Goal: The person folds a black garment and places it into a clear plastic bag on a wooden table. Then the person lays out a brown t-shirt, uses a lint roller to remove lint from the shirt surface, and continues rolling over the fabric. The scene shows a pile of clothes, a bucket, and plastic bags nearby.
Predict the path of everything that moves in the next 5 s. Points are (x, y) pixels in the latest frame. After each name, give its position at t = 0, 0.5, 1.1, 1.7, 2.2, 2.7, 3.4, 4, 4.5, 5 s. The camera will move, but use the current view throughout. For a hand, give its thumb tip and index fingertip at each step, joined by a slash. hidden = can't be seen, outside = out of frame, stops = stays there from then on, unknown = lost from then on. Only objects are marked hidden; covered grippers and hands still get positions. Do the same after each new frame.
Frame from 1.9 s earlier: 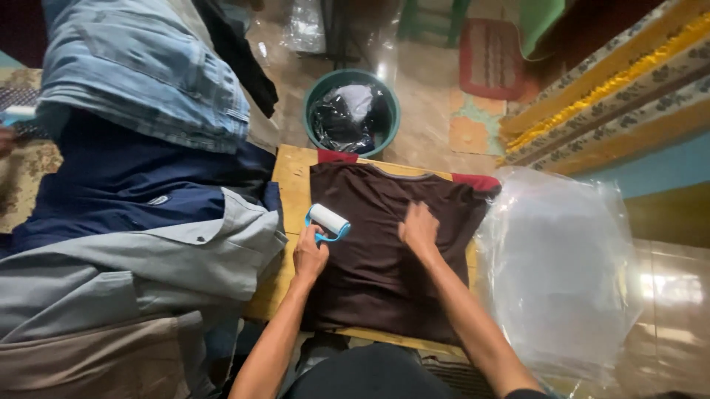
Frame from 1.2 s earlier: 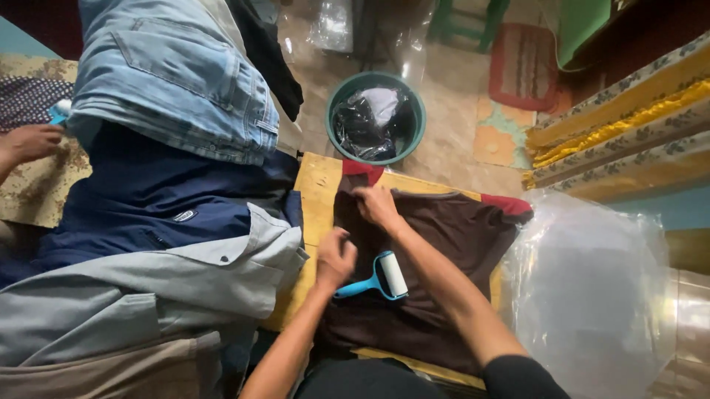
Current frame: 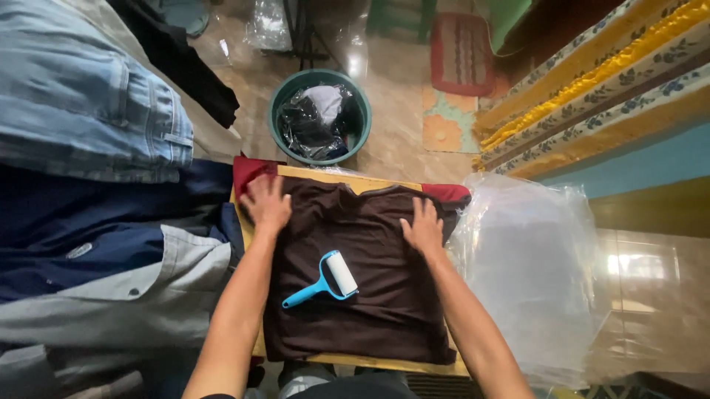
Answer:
brown t-shirt with red sleeves: (357, 266) (361, 262) (355, 252) (351, 257) (348, 263) (352, 276) (346, 300) (352, 274) (353, 279) (352, 256)
blue lint roller with white roll: (328, 279) (328, 279) (330, 257) (318, 260) (300, 284) (291, 303) (267, 326) (290, 299) (303, 217) (297, 163)
left hand: (288, 196)/(279, 176) (311, 202)/(300, 183) (325, 244)/(315, 226) (298, 289)/(292, 287) (298, 313)/(287, 317) (270, 339)/(270, 336) (259, 354)/(250, 342) (279, 329)/(270, 327) (302, 244)/(291, 242) (298, 185)/(286, 183)
right hand: (402, 221)/(415, 199) (394, 219)/(411, 201) (395, 259)/(400, 240) (429, 306)/(442, 304) (420, 325)/(437, 317) (416, 367)/(440, 326) (423, 386)/(430, 345) (427, 347)/(436, 337) (411, 265)/(419, 244) (399, 219)/(420, 194)

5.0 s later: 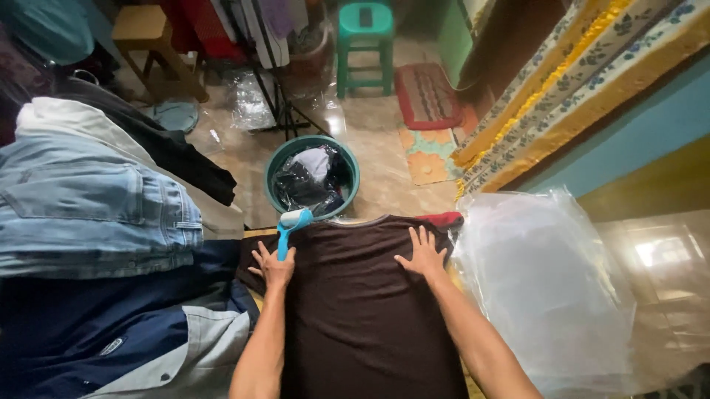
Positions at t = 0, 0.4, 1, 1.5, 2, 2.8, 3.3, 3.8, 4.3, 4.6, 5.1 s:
blue lint roller with white roll: (291, 227) (326, 227) (297, 283) (346, 295) (348, 277) (419, 270) (396, 224) (408, 233) (400, 278) (418, 222) (288, 269)
left hand: (295, 247)/(284, 248) (335, 250)/(323, 251) (293, 278)/(286, 284) (339, 307)/(333, 305) (349, 297)/(340, 296) (416, 286)/(406, 281) (394, 238)/(384, 241) (411, 249)/(401, 252) (403, 300)/(392, 302) (417, 235)/(404, 236) (297, 288)/(290, 290)
right hand: (397, 258)/(411, 230) (390, 260)/(402, 229) (394, 268)/(413, 231) (394, 289)/(399, 264) (406, 305)/(417, 280) (420, 316)/(435, 292) (420, 315)/(436, 289) (417, 296)/(430, 269) (418, 296)/(431, 268) (417, 296)/(430, 268) (345, 284)/(344, 258)

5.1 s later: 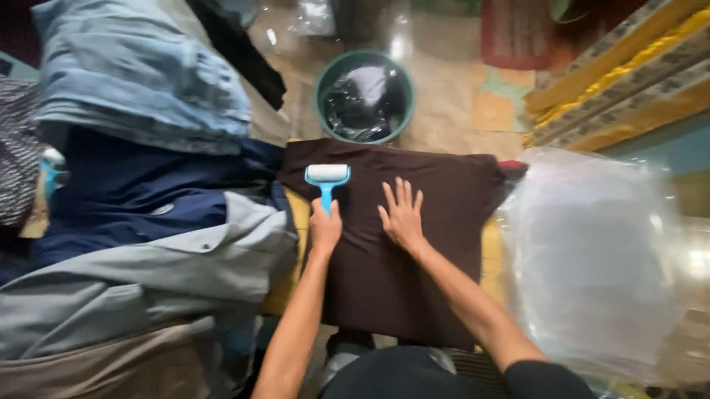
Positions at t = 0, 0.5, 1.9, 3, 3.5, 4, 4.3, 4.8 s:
brown t-shirt with red sleeves: (399, 238) (384, 236) (392, 245) stops
blue lint roller with white roll: (327, 182) (330, 213) (348, 227) (389, 275) (327, 182) (329, 252) (388, 195) (366, 243)
left hand: (333, 202)/(325, 203) (330, 235)/(321, 238) (352, 256)/(343, 254) (389, 300)/(380, 281) (329, 197)/(318, 184) (328, 271)/(322, 256) (386, 211)/(383, 199) (362, 265)/(357, 250)
right hand: (380, 209)/(385, 183) (372, 193)/(378, 172) (443, 298)/(460, 277) (444, 306)/(466, 282) (432, 290)/(446, 264) (427, 289)/(451, 264) (429, 296)/(449, 269) (429, 297)/(448, 271)

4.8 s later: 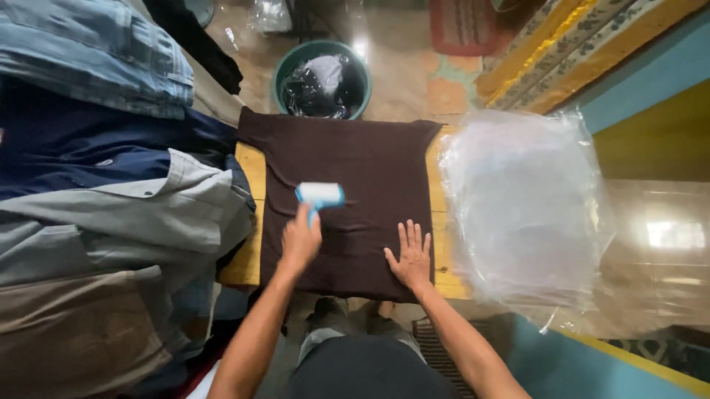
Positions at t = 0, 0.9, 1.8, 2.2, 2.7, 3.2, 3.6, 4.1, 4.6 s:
blue lint roller with white roll: (318, 199) (303, 184) (312, 166) (307, 111) (333, 160) (320, 215) (324, 217) (356, 249) (393, 184)
left hand: (315, 220)/(310, 208) (302, 207)/(294, 200) (305, 186)/(297, 185) (300, 130)/(297, 135) (316, 175)/(309, 173) (310, 232)/(298, 234) (315, 238)/(305, 240) (341, 252)/(335, 252) (390, 204)/(383, 197)
right hand: (385, 250)/(400, 225) (386, 225)/(399, 203) (384, 218)/(400, 198) (382, 214)/(399, 193) (386, 205)/(404, 184) (389, 238)/(405, 215) (395, 250)/(415, 228) (405, 262)/(424, 239) (405, 270)/(427, 248)

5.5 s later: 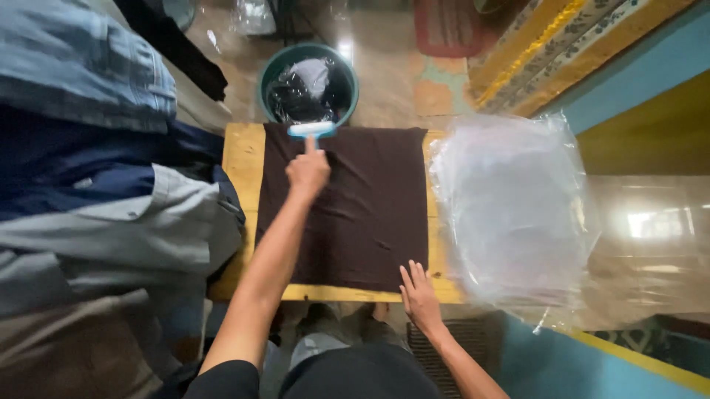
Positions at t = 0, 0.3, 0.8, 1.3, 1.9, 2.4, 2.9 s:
blue lint roller with white roll: (312, 134) (291, 178) (259, 156) (269, 233) (324, 231) (317, 240) (287, 229)
left hand: (320, 153)/(310, 137) (293, 201)/(289, 188) (262, 176)/(258, 162) (272, 252)/(264, 242) (319, 254)/(318, 236) (311, 259)/(311, 249) (275, 243)/(279, 232)
right hand: (401, 286)/(401, 266) (392, 262)/(400, 246) (379, 238)/(391, 214) (380, 237)/(391, 216) (384, 255)/(403, 230) stops

